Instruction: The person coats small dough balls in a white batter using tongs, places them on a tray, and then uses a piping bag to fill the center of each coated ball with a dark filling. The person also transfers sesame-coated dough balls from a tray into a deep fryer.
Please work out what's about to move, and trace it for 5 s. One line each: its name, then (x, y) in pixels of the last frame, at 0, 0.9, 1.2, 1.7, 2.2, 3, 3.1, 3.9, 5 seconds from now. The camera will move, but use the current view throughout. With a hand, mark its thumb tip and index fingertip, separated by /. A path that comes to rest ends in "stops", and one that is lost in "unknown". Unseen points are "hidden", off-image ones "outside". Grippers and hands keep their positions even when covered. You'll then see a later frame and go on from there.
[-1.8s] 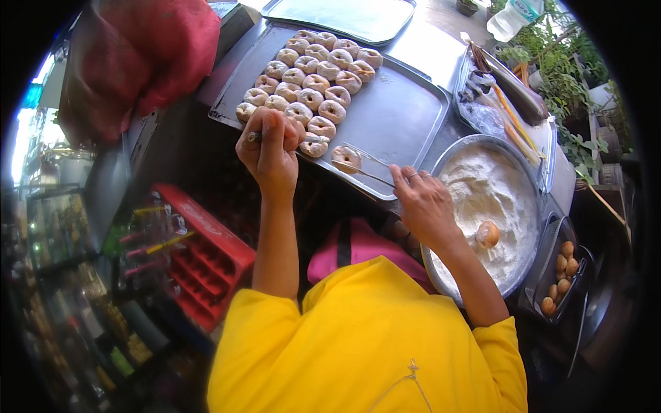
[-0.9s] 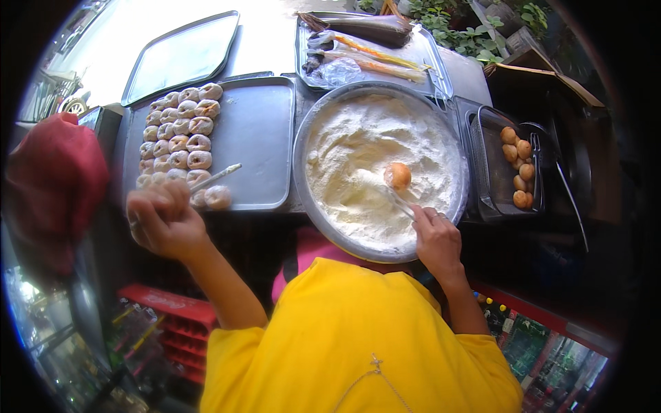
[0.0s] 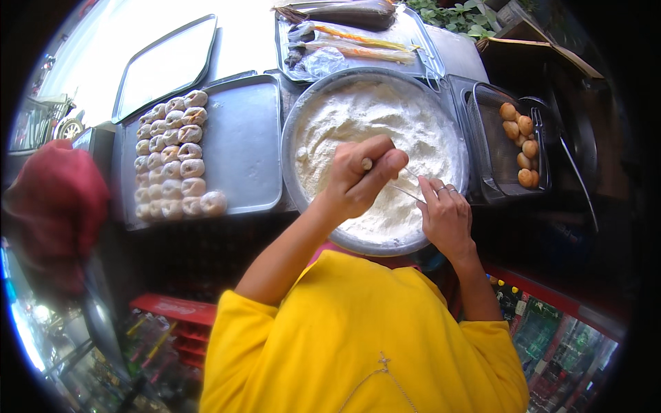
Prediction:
metal tongs: (409, 186) (261, 159) (230, 167) (235, 170) (480, 115) (478, 138) (467, 145) (384, 155) (378, 179)
thin metal poking rod: (368, 164) (155, 231) (161, 252) (184, 231) (196, 204) (231, 222) (233, 220) (226, 198) (278, 187)
small dough ball: hidden (234, 170) (215, 182) stops
small dough ball: hidden hidden hidden hidden hidden (459, 107) (437, 115) hidden (351, 164)
small dough ball: hidden hidden hidden hidden hidden (470, 128) (453, 133) (390, 154) (390, 154)
left hand: (403, 161)/(389, 175) (125, 259)/(151, 257) (146, 258)/(171, 256) (145, 252)/(169, 257) (118, 243)/(145, 248) (143, 310)/(177, 296) (144, 309)/(178, 294) (141, 268)/(181, 255) (306, 178)/(313, 194)
right hand: (423, 204)/(424, 180) (313, 155)/(285, 138) (261, 150)/(241, 146) (265, 157)/(257, 157) (492, 146)/(500, 127) (503, 169)/(506, 148) (489, 174)/(489, 152) (408, 187)/(409, 159) (404, 207)/(403, 181)

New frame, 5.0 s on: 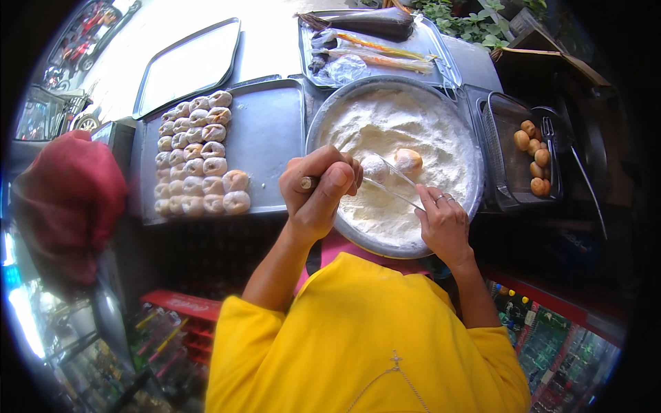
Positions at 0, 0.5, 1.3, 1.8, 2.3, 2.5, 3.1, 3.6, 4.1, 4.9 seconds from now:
metal tongs: (398, 184) (405, 184) (250, 157) (369, 181) (416, 179) (430, 183) (424, 179) (418, 166) (250, 139) (458, 187)
thin metal poking rod: (310, 183) (330, 206) (164, 225) (195, 195) (266, 169) (296, 169) (391, 154) (201, 167) (179, 199) (284, 134)
small dough ball: (373, 168) (383, 170) (235, 164) stops
small dough ball: (408, 161) (408, 161) (408, 161) (408, 161) (402, 166) (400, 168) (393, 161) (386, 155) (232, 148) (235, 146)
left hand: (338, 174)/(342, 191) (381, 208)/(362, 206) (162, 207)/(183, 209) (132, 237)/(160, 234) (178, 209)/(218, 208) (209, 203)/(247, 207) (420, 141)/(414, 162) (155, 178)/(185, 188) (176, 179)/(194, 182) (177, 161)/(206, 175)
right hand: (422, 211)/(421, 186) (426, 211)/(427, 188) (277, 154)/(267, 141) (399, 194)/(392, 165) (438, 209)/(441, 185) (466, 210)/(464, 183) (445, 196)/(439, 176) (451, 187)/(444, 164) (281, 131)/(269, 124) (467, 220)/(479, 199)

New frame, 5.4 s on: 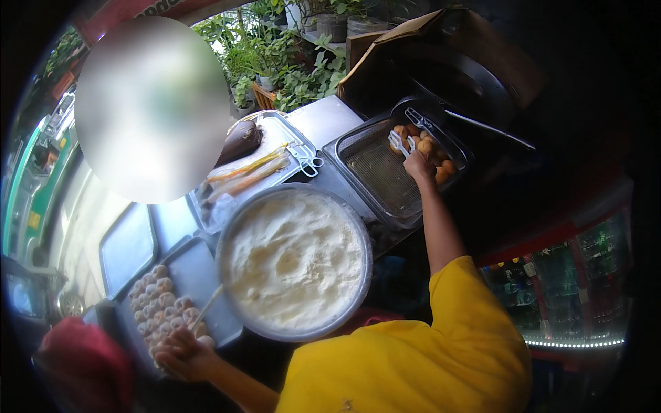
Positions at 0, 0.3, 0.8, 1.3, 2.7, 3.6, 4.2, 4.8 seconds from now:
metal tongs: (403, 147) (399, 138) (374, 159) (306, 267) (294, 259) (201, 264) (306, 264) (315, 260)
thin metal poking rod: (205, 310) (199, 318) (183, 312) (173, 320) (155, 308) (156, 327) (182, 303) (218, 308)
small dough ball: hidden (401, 132) (345, 140) (264, 266) (268, 267) (177, 292) stops
small dough ball: hidden hidden (359, 163) (278, 270) (281, 272) (281, 272) (287, 268) (293, 265)
left hand: (154, 354)/(177, 356) (151, 367)/(175, 368) (142, 363)/(164, 358) (147, 364)/(166, 354) (141, 333)/(163, 325) (130, 343)/(147, 346) (150, 344)/(174, 337) (222, 295)/(243, 301)
right hand: (410, 160)/(412, 161) (403, 148)/(407, 145) (398, 179)/(395, 165) (336, 275)/(321, 255) (327, 263)/(308, 248) (231, 262)/(215, 248) (341, 274)/(329, 254) (348, 263)/(335, 247)

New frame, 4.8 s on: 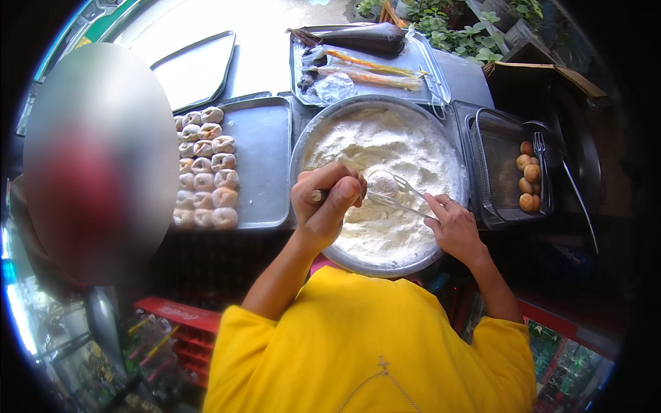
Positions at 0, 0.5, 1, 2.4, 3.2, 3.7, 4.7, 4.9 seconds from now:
metal tongs: (403, 196) (414, 201) (377, 158) (436, 210) (526, 153) (409, 186) (384, 189) (382, 199)
thin metal poking rod: (320, 195) (380, 182) (168, 163) (228, 156) (247, 234) (226, 226) (293, 211) (314, 211)
small dough ball: (382, 187) (363, 170) (339, 149) hidden (230, 131) stops
small dough ball: hidden hidden hidden hidden (533, 151) (370, 184) (347, 183) (347, 196)
small dough ball: hidden hidden hidden hidden (528, 158) (394, 191) stops
left hand: (349, 184)/(354, 202) (415, 177)/(400, 188) (127, 169)/(153, 176) (130, 200)/(159, 212) (149, 335)/(189, 324) (137, 314)/(177, 302) (224, 243)/(262, 245) (273, 220)/(298, 231)
right hand: (432, 220)/(429, 197) (436, 216)/(428, 194) (413, 185)/(404, 159) (454, 242)/(468, 221) (536, 175)/(541, 164) (429, 218)/(432, 192) (424, 214)/(415, 189) (414, 224)/(410, 199)

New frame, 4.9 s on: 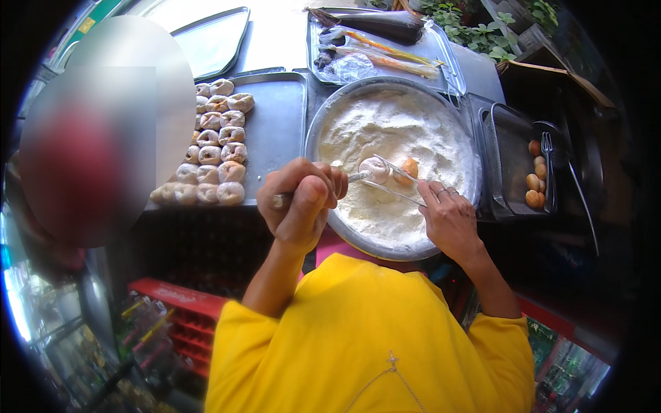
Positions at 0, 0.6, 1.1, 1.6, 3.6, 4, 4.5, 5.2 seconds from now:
metal tongs: (398, 182) (400, 178) (301, 88) (258, 90) (409, 188) (413, 187) (293, 175) (422, 186)
thin metal poking rod: (349, 179) (270, 190) (155, 141) (182, 121) (367, 175) (251, 198) (183, 215) (232, 187)
small dough ball: (374, 170) (377, 170) (263, 94) (235, 92) (240, 89) stops
small dough ball: (406, 171) (406, 171) (406, 171) (406, 171) hidden (380, 176) (263, 181) (255, 189)
left hand: (306, 185)/(326, 201) (323, 173)/(317, 180) (154, 120)/(175, 130) (184, 101)/(199, 111) (399, 170)/(385, 187) (294, 179)/(302, 183) (142, 210)/(171, 219) (168, 194)/(192, 211)
right hand: (428, 208)/(426, 183) (434, 203)/(429, 180) (341, 99)/(328, 79) (281, 90)/(275, 79) (429, 204)/(424, 183) (437, 212)/(435, 188) (345, 183)/(326, 163) (444, 215)/(447, 186)

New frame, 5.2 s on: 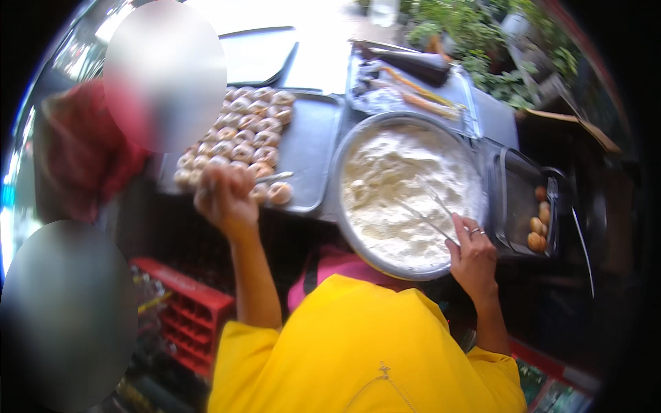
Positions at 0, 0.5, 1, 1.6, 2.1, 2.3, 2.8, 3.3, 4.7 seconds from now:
metal tongs: (432, 213) (542, 247) (542, 229) (451, 223) (419, 202) (431, 213) (412, 205) (415, 207) (422, 218)
thin metal poking rod: (268, 179) (323, 187) (334, 222) (360, 271) (369, 231) (363, 226) (344, 220) (351, 228) (407, 223)
small dough ball: (536, 224) (536, 224) (541, 216) (413, 200) (405, 205) (401, 207) (394, 210) (399, 211) (350, 189)
small dough ball: (535, 242) (535, 242) (535, 232) (444, 202) stops
left hand: (211, 169)/(227, 191) (249, 171)/(266, 198) (242, 243)/(265, 258) (291, 308)/(310, 301) (310, 249)/(328, 256) (314, 235)/(328, 250) (369, 206)/(370, 226) (386, 212)/(373, 224) (396, 299)/(384, 271)
right hand: (449, 242)/(454, 215) (537, 266)/(545, 258) (544, 247)/(547, 240) (466, 244)/(466, 220) (443, 227)/(443, 204) (455, 237)/(454, 211) (447, 214)/(437, 201) (450, 220)/(441, 204) (436, 242)/(443, 218)

